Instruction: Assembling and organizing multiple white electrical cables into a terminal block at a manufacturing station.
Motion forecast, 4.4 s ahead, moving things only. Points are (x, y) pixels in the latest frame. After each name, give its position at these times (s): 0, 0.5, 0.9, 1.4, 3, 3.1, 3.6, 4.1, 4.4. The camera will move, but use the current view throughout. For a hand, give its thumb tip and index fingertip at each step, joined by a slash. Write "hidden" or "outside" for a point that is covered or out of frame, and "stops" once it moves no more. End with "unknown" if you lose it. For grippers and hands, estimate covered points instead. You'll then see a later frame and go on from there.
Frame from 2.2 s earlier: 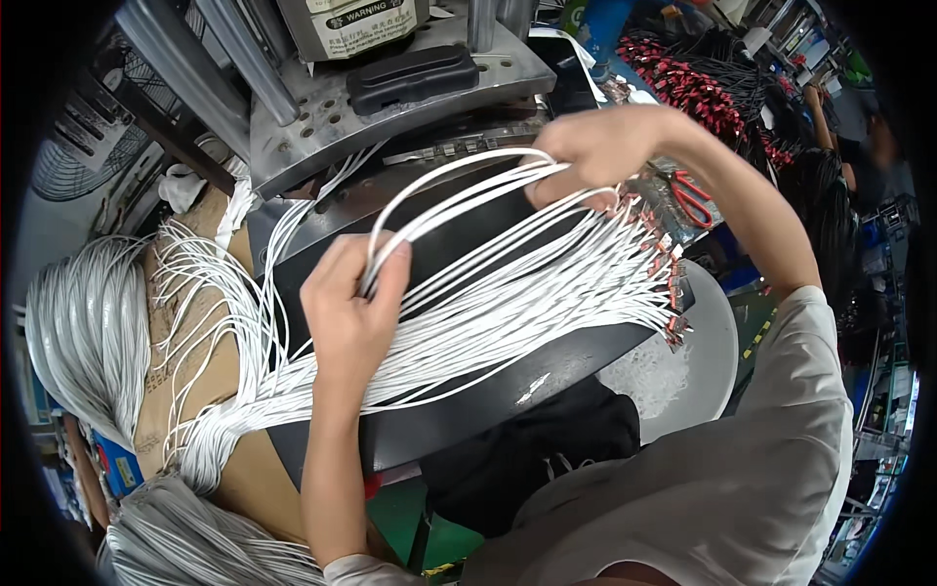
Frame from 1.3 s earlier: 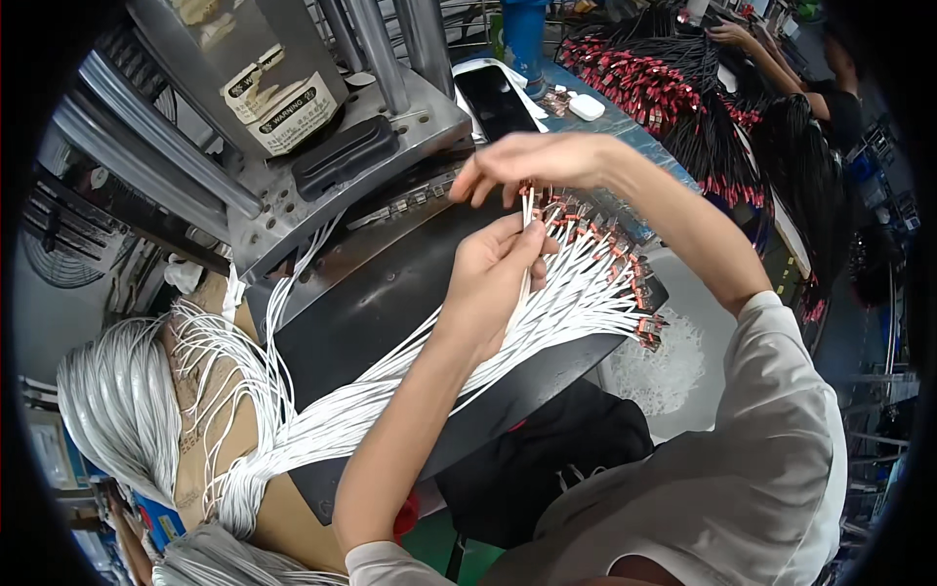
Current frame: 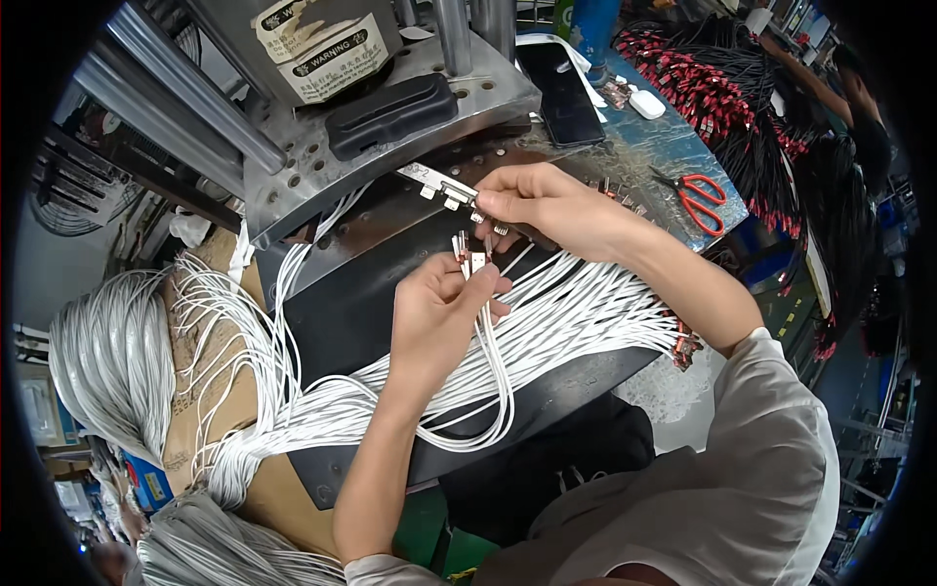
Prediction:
bunch of four white cables: (495, 359) (492, 362) (499, 367) (504, 357) (514, 277) stops
bunch of four white cables: (293, 264) (293, 264) (293, 264) (293, 264) (330, 237) (331, 248) (252, 331) (250, 311) (250, 302)
metal connector holder bar: (454, 190) (435, 216) (438, 222) (452, 210) (479, 222) (479, 222) (479, 222) (479, 222) hidden
left hand: (493, 266)/(490, 269) (494, 268)/(494, 273) (476, 253)/(483, 266) (458, 249)/(475, 260) (476, 157)/(460, 156) (489, 162)/(474, 165) (290, 294)/(256, 292) (303, 292)/(285, 295) (297, 269)/(279, 270)
right hand: (477, 197)/(474, 217) (474, 214)/(471, 234) (474, 227)/(471, 241) (484, 241)/(474, 223) (505, 64)/(495, 55) (512, 68)/(502, 59) (470, 124)/(464, 121) (527, 162)/(512, 136) (500, 188)/(485, 161)

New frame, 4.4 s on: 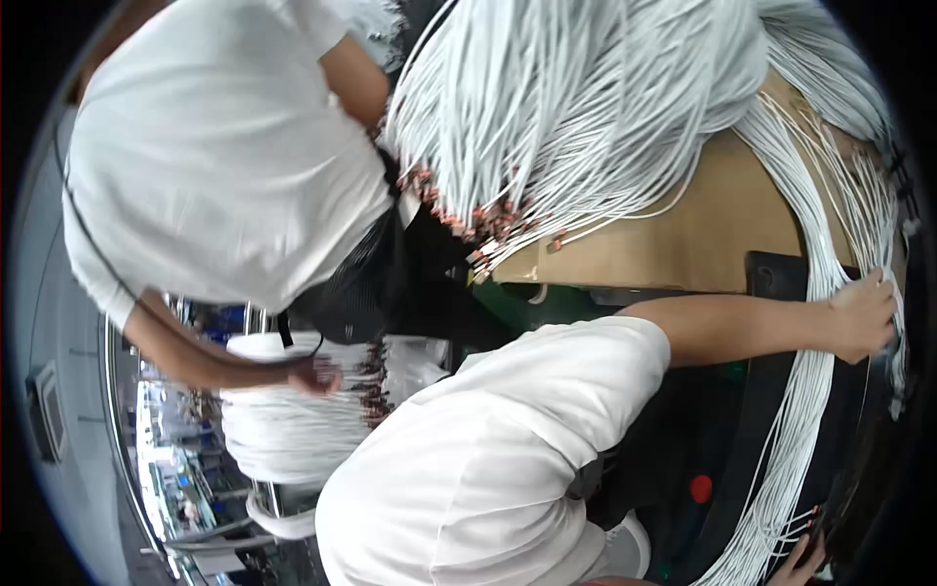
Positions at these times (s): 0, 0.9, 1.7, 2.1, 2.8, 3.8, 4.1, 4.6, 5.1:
bunch of four white cables: (786, 536) (770, 541) (831, 472) (809, 467) (806, 459) (806, 459) (821, 454) (863, 387) (863, 387)
bunch of four white cables: (871, 286) (870, 255) hidden hidden hidden hidden hidden hidden hidden
left hand: (866, 345)/(872, 324) (751, 571)/(771, 555) (845, 503)/(844, 489) (846, 499)/(850, 478) (699, 414)/(675, 418) (746, 520)/(749, 509) (812, 458)/(816, 457) (823, 481)/(830, 467) (800, 508)/(804, 501)
right hand: (807, 533)/(820, 528) (787, 560)/(802, 551) unknown

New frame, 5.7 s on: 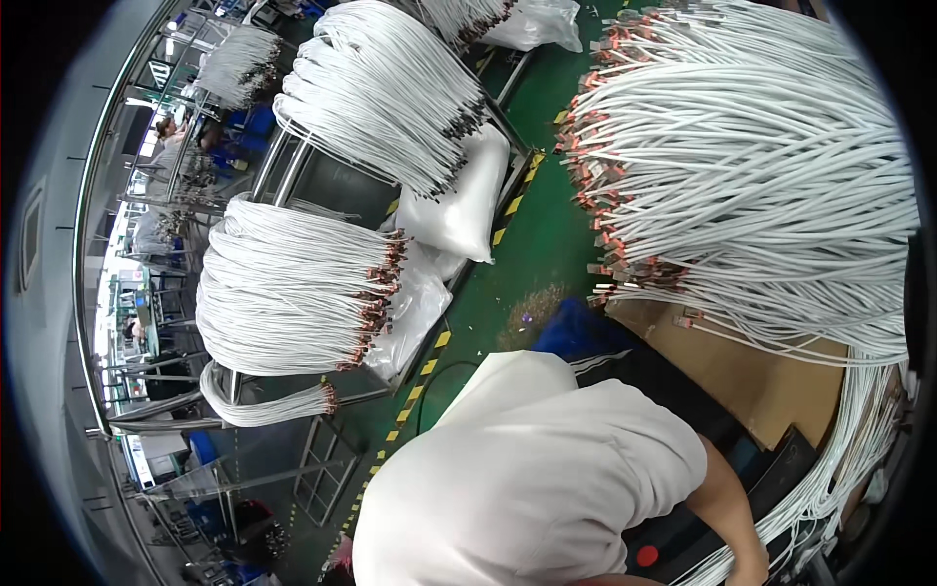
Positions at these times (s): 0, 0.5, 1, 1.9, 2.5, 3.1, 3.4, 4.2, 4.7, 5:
bunch of four white cables: (782, 551) (782, 551) (782, 551) (782, 551) (782, 551) (782, 551) (782, 551) (782, 551) (770, 546) (759, 547)
bunch of four white cables: (761, 564) outside outside (686, 577) (685, 576) (680, 584) (675, 585) outside outside outside
right hand: (743, 574)/(742, 570) outside unknown

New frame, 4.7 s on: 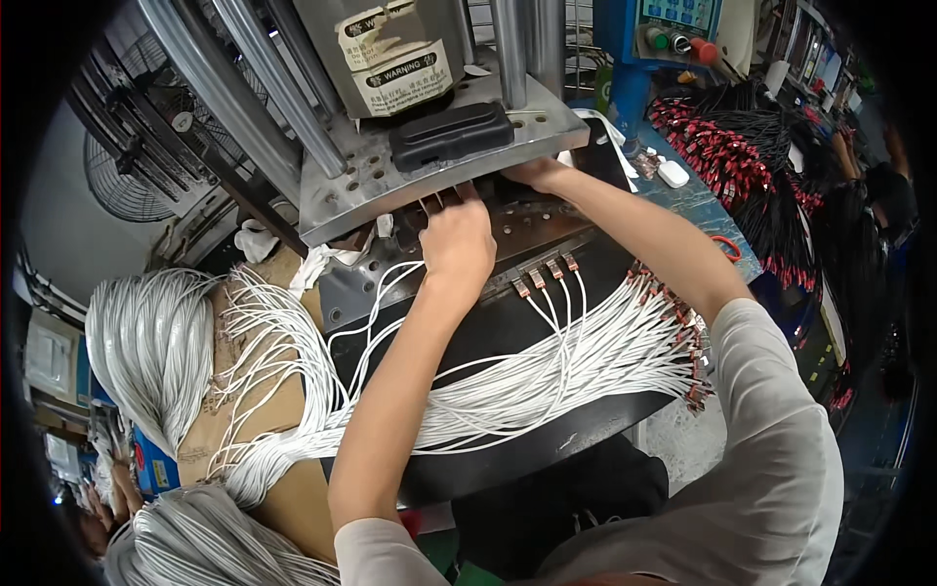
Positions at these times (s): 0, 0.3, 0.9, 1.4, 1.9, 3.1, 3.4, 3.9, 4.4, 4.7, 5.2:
bunch of four white cables: (410, 271) (417, 332) hidden hidden hidden hidden hidden hidden hidden hidden hidden
bunch of four white cables: (562, 337) (562, 337) (562, 337) (504, 257) (471, 302) (363, 281) stops
bunch of four white cables: hidden hidden hidden hidden hidden hidden hidden hidden (448, 326) (513, 326) (600, 302)
metal connector holder bar: hidden (470, 211) (505, 229) stops
metal connector holder bar: (533, 265) (533, 265) (533, 265) (458, 187) hidden hidden hidden hidden hidden hidden hidden
left hand: (480, 220)/(464, 215) (453, 292)/(441, 297) (564, 367)/(542, 327) (551, 261)/(523, 260) (481, 215)/(458, 224) (445, 510)/(437, 499) (534, 524)/(538, 498) (416, 338)/(418, 316) (397, 352)/(393, 348) (434, 344)/(427, 336) (604, 300)/(609, 314)
right hand: (485, 153)/(478, 137) (519, 183)/(519, 163) (591, 259)/(585, 244) (500, 172)/(492, 165) (474, 129)/(444, 107) (655, 426)/(624, 428) (600, 505)/(575, 505) (565, 349)/(569, 325) (517, 350)/(530, 337) (592, 302)/(589, 287) (633, 200)/(617, 223)

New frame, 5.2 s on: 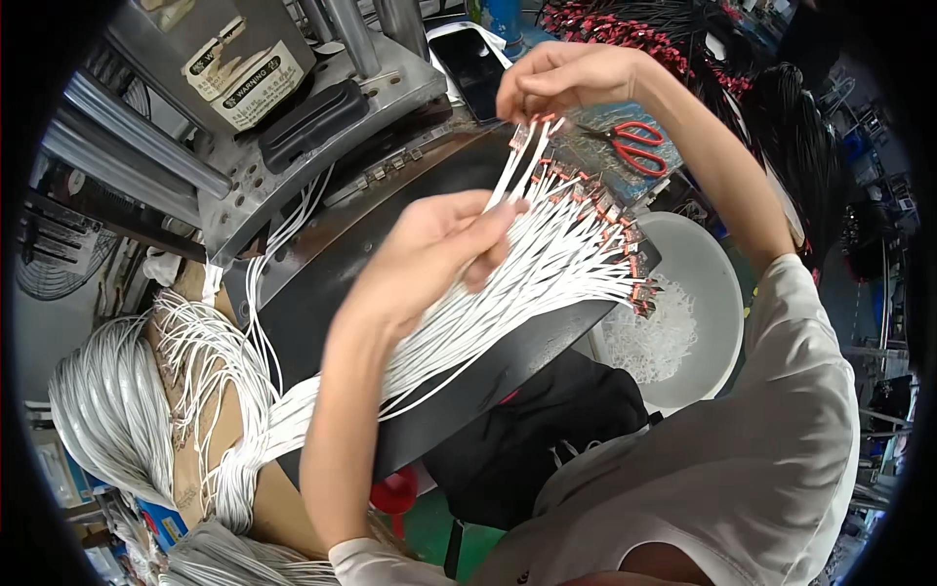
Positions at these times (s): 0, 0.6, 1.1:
bunch of four white cables: (495, 212) (461, 337) (484, 313)
metal connector holder bar: (384, 167) (384, 167) (422, 147)
left hand: (496, 208)/(512, 223) (423, 231)/(431, 229) (449, 231)/(436, 230)
right hand: (511, 92)/(504, 124) (419, 161)/(414, 133) (456, 156)/(449, 160)

